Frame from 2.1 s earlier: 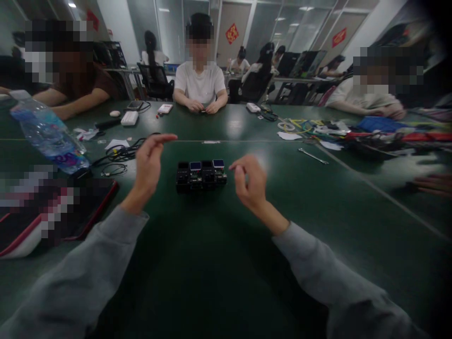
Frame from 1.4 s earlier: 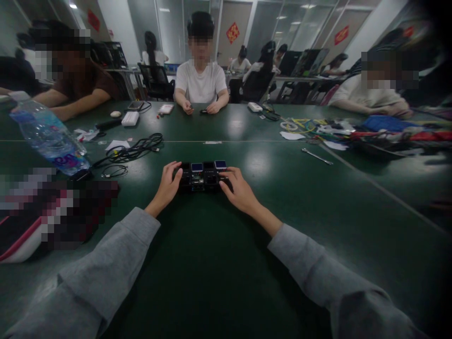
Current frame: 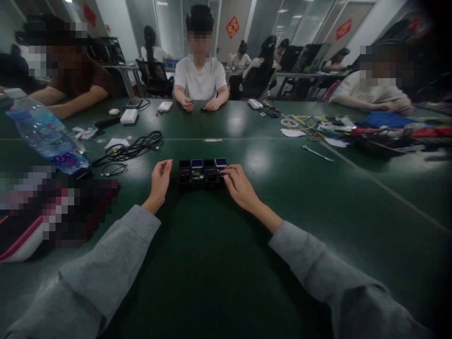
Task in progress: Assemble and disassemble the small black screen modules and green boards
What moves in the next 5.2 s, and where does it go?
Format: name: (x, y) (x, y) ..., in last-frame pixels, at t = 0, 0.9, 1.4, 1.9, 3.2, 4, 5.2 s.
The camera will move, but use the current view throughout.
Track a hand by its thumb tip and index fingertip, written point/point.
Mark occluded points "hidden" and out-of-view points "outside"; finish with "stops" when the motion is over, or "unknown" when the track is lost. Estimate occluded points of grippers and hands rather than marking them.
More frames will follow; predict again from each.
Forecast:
green board with screen: (222, 171) (222, 172) (222, 171) (221, 171) (222, 172) (223, 171) (241, 193)
left hand: (171, 161)/(173, 161) (185, 170)/(181, 170) (189, 174)/(184, 165) (197, 187)/(198, 174) (175, 164)/(177, 169) (179, 166)/(179, 175) (179, 166)/(179, 175)
right hand: (226, 177)/(221, 174) (230, 173)/(226, 175) (228, 174)/(225, 175) (228, 175)/(224, 175) (228, 175)/(224, 175) (226, 176)/(223, 175) (246, 204)/(246, 185)

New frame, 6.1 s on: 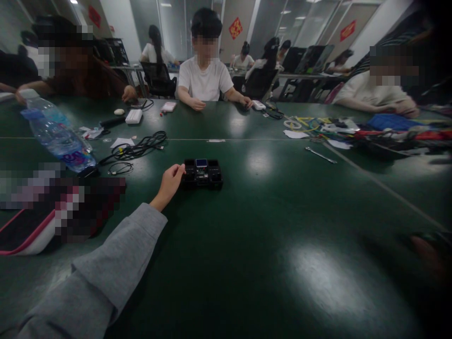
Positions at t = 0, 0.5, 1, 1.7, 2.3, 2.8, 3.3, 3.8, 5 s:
assembled black screen module: hidden hidden hidden hidden hidden (284, 208) (182, 212) stops
left hand: (184, 166)/(184, 175) (184, 166)/(183, 175) (184, 165)/(184, 174) (184, 166)/(184, 174) (184, 166)/(184, 174) (184, 165)/(183, 174) (187, 166)/(186, 174) (191, 171)/(189, 166) (188, 171)/(190, 169)

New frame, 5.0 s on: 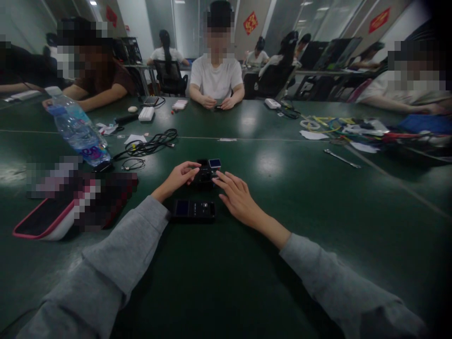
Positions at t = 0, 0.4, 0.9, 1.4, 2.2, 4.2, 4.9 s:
black module shell: (203, 172) (205, 172) (205, 172) (205, 172) (214, 174) (219, 175) (284, 215)
green board with screen: (215, 171) (215, 171) (219, 170) (220, 171) (225, 171) hidden hidden
assembled black screen module: (194, 210) (194, 210) (197, 196) (193, 176) (190, 173) stops
left hand: (199, 170)/(201, 167) (207, 198)/(214, 180) (195, 196)/(206, 201) (193, 177)/(201, 180) (193, 164)/(197, 159) (226, 202)/(212, 171) (229, 205)/(236, 197)
right hand: (223, 196)/(213, 180) (221, 198)/(209, 182) (221, 198)/(213, 182) (219, 198)/(215, 184) (221, 196)/(216, 184) (318, 207)/(325, 184) (287, 231)/(286, 206)

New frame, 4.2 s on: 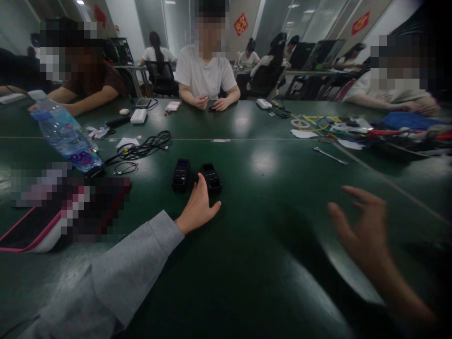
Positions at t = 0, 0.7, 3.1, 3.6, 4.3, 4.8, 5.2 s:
black module shell: (211, 178) (275, 215) hidden hidden hidden hidden hidden
assembled black screen module: (181, 175) (181, 175) (183, 176) (183, 175) (202, 177) (207, 177) (207, 175)
assembled black screen module: hidden hidden hidden hidden (268, 188) (221, 177) (221, 176)
left hand: (220, 203)/(205, 173) (223, 206)/(230, 198) (188, 184)/(187, 167) (189, 184)/(187, 167) (211, 188)/(207, 167) (214, 192)/(211, 167) (212, 189)/(213, 169)
right hand: (308, 205)/(314, 182) (280, 229)/(278, 205) unknown

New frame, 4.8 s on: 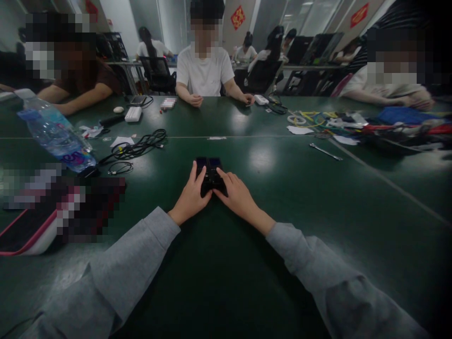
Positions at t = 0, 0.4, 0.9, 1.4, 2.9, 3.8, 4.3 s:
left hand: (210, 191)/(206, 165) (208, 187)/(208, 167) (208, 187)/(210, 171) (210, 187)/(209, 172) (203, 178)/(197, 164) stops

